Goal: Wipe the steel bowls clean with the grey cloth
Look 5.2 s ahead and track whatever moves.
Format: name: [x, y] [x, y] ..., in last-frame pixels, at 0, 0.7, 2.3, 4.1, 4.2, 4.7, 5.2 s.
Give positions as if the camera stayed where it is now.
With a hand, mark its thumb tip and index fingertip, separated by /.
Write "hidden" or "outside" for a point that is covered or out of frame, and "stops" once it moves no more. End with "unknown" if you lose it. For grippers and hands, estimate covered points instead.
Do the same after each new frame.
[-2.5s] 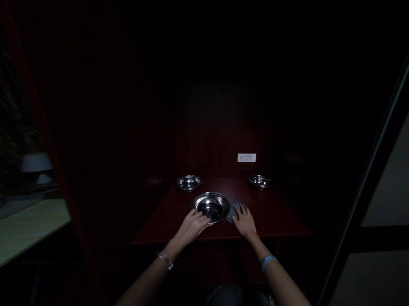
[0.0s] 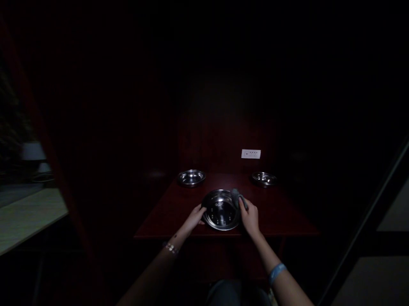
steel bowl: hidden [222, 206] hidden [222, 197] stops
grey cloth: [238, 198] [216, 202] [239, 204] [235, 205] [235, 206] stops
right hand: [239, 201]/[235, 200] [211, 217]/[213, 198] [241, 210]/[239, 202] [233, 201]/[237, 205] [233, 201]/[236, 205] [226, 206]/[232, 206] [230, 204]/[234, 207]

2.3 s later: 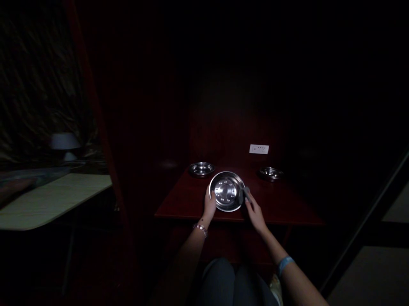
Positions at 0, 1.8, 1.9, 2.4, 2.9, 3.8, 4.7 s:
grey cloth: [246, 194] [242, 195] [242, 196] [239, 198] [240, 198] [245, 194] [245, 192]
right hand: [249, 198]/[246, 191] [241, 191]/[244, 195] [240, 190]/[243, 195] [234, 194]/[239, 196] [238, 193]/[241, 197] [244, 190]/[245, 193] [243, 189]/[243, 188]

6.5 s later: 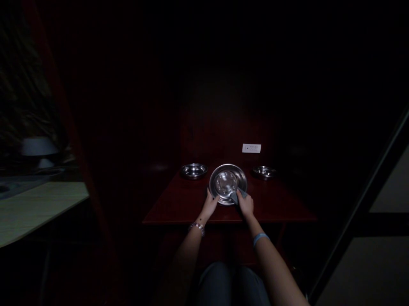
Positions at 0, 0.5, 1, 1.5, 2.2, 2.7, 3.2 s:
left hand: [221, 194]/[215, 184] [217, 189]/[217, 188] [230, 202]/[226, 196] [222, 192]/[223, 190] [213, 187]/[215, 186] [227, 198]/[222, 187] [228, 201]/[226, 195]

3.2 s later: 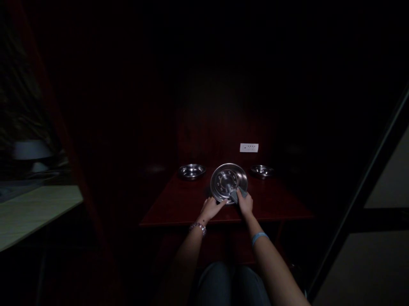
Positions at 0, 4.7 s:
left hand: [226, 201]/[224, 195] [216, 198]/[218, 198]
right hand: [238, 190]/[239, 192] [231, 194]/[232, 198]

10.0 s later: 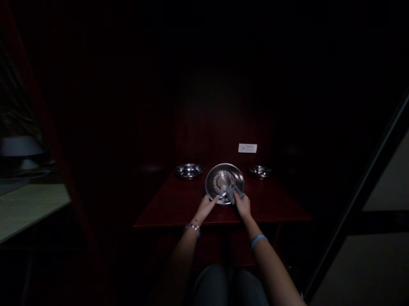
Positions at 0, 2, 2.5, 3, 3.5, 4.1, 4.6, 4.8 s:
left hand: [219, 196]/[218, 191] [214, 191]/[216, 189] [223, 201]/[221, 193] [219, 198]/[219, 194] [208, 191]/[211, 192] [214, 196]/[215, 190] stops

